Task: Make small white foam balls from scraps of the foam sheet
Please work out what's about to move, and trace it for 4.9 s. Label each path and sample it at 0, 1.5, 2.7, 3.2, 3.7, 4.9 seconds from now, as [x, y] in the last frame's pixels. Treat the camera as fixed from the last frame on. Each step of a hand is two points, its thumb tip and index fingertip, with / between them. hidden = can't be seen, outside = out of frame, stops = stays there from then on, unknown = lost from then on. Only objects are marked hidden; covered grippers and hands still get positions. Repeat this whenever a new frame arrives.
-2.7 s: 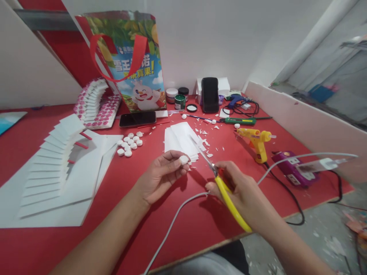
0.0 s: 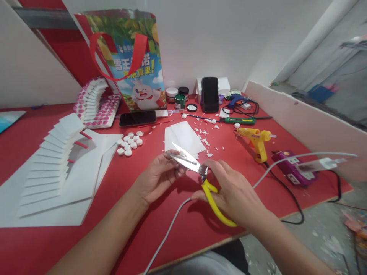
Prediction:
scissors with yellow and red handles: [205, 176] [227, 151] stops
small white foam ball: [181, 157] [178, 157] [179, 155] [179, 156] [179, 154] [135, 148]
left hand: [182, 161]/[179, 154] [179, 157]/[181, 154] [182, 157]/[179, 151] [183, 160]/[183, 149] [182, 156]/[181, 151] [136, 149]/[139, 151]
right hand: [193, 188]/[203, 168] [182, 148]/[183, 152] [202, 141]/[197, 139] [176, 156]/[182, 154] [179, 154]/[182, 155] [183, 147]/[187, 149]

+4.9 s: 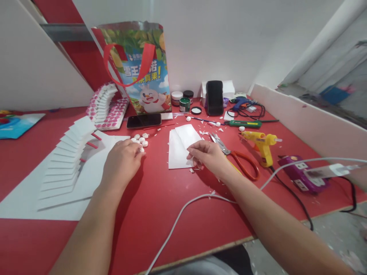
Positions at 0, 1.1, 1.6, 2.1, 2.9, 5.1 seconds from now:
thin white sheet: [189, 138] [189, 139] [189, 139] [186, 154] [170, 148] [190, 169]
left hand: [142, 151]/[144, 152] [143, 141]/[139, 144] [174, 155]/[177, 155] [171, 144]/[171, 140] [161, 143]/[157, 143] [177, 155]/[175, 154]
right hand: [187, 150]/[190, 152] [191, 147]/[196, 151] [191, 154]/[192, 151] [200, 144]/[201, 143] [213, 130]/[213, 129] unknown

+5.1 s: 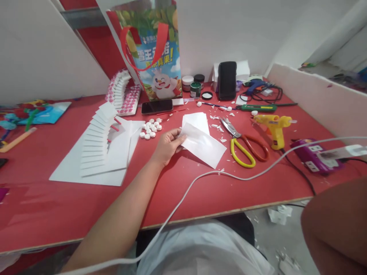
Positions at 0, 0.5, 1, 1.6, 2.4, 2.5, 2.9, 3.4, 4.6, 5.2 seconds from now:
thin white sheet: [202, 146] [201, 145] [203, 142] [195, 141] [197, 136] [197, 136] [198, 140] [198, 140] [199, 138] [200, 142]
left hand: [190, 135]/[187, 135] [192, 139]/[186, 137] [196, 130]/[189, 133] [186, 128]/[184, 131] [181, 127]/[188, 123] [178, 121]/[190, 128] [183, 122]/[183, 137] [182, 122]/[182, 137] [184, 128]/[187, 127] [189, 132]/[190, 133]

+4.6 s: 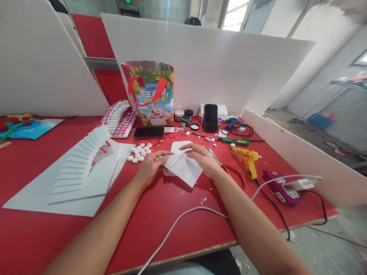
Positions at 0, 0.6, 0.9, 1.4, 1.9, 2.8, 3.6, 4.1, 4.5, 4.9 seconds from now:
thin white sheet: [184, 165] [186, 169] [187, 166] [188, 176] [188, 178] [193, 178] [192, 174] [178, 168] stops
left hand: [172, 156]/[175, 154] [176, 160]/[177, 160] [171, 159]/[174, 158] [173, 162]/[174, 164] [177, 161]/[175, 161] [177, 164]/[172, 173] [176, 166]/[174, 171] [176, 161]/[175, 172] [176, 163]/[173, 171] [176, 168]/[170, 172]
right hand: [186, 154]/[181, 151] [180, 165]/[181, 161] [195, 160]/[188, 153] [173, 166]/[172, 173] [172, 162]/[175, 167] [177, 164]/[180, 166] [179, 163]/[180, 169] [179, 165]/[180, 171] [177, 165]/[179, 171] [180, 166]/[180, 170]

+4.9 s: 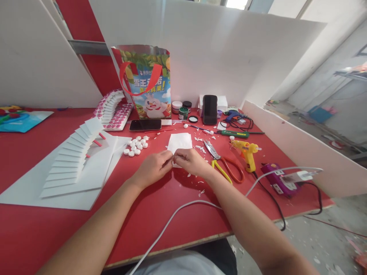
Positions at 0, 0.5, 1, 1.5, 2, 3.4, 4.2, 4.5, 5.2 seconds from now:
thin white sheet: [175, 162] [171, 157] [173, 160] [190, 175] [175, 159] [174, 157] [175, 159] [184, 170] [183, 170]
left hand: [174, 161]/[167, 165] [168, 154]/[169, 161] [170, 154]/[169, 161] [172, 156]/[170, 163] [166, 149]/[171, 160] [171, 153]/[168, 159] [174, 154]/[169, 162] [173, 157]/[167, 163] [176, 153]/[177, 153]
right hand: [177, 159]/[177, 163] [174, 156]/[172, 159] [174, 157]/[172, 161] [178, 156]/[180, 164] [177, 153]/[175, 160] [175, 152]/[176, 155] [177, 154]/[179, 159] stops

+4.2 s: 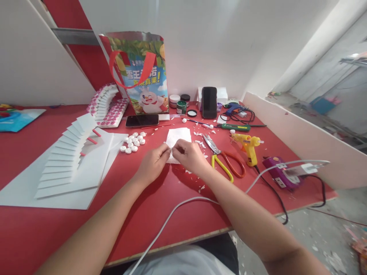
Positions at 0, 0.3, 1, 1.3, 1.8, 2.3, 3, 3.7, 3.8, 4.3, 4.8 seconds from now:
thin white sheet: [173, 154] [183, 166] [182, 166] [181, 167] [181, 165] [185, 161] [185, 162] [181, 164] [182, 164] [185, 164] [173, 156]
left hand: [171, 150]/[167, 159] [170, 152]/[165, 159] [174, 149]/[175, 148] [172, 149]/[176, 148] [171, 146]/[171, 146] [172, 146]/[171, 146] [172, 146]/[170, 147] stops
right hand: [175, 150]/[177, 154] [176, 150]/[177, 154] [175, 149]/[176, 154] [175, 149]/[178, 154] [174, 145]/[169, 152] [169, 143]/[171, 149] [171, 147]/[173, 148] [173, 146]/[174, 149] [175, 143]/[174, 146] [167, 147]/[174, 150] [172, 150]/[177, 153]

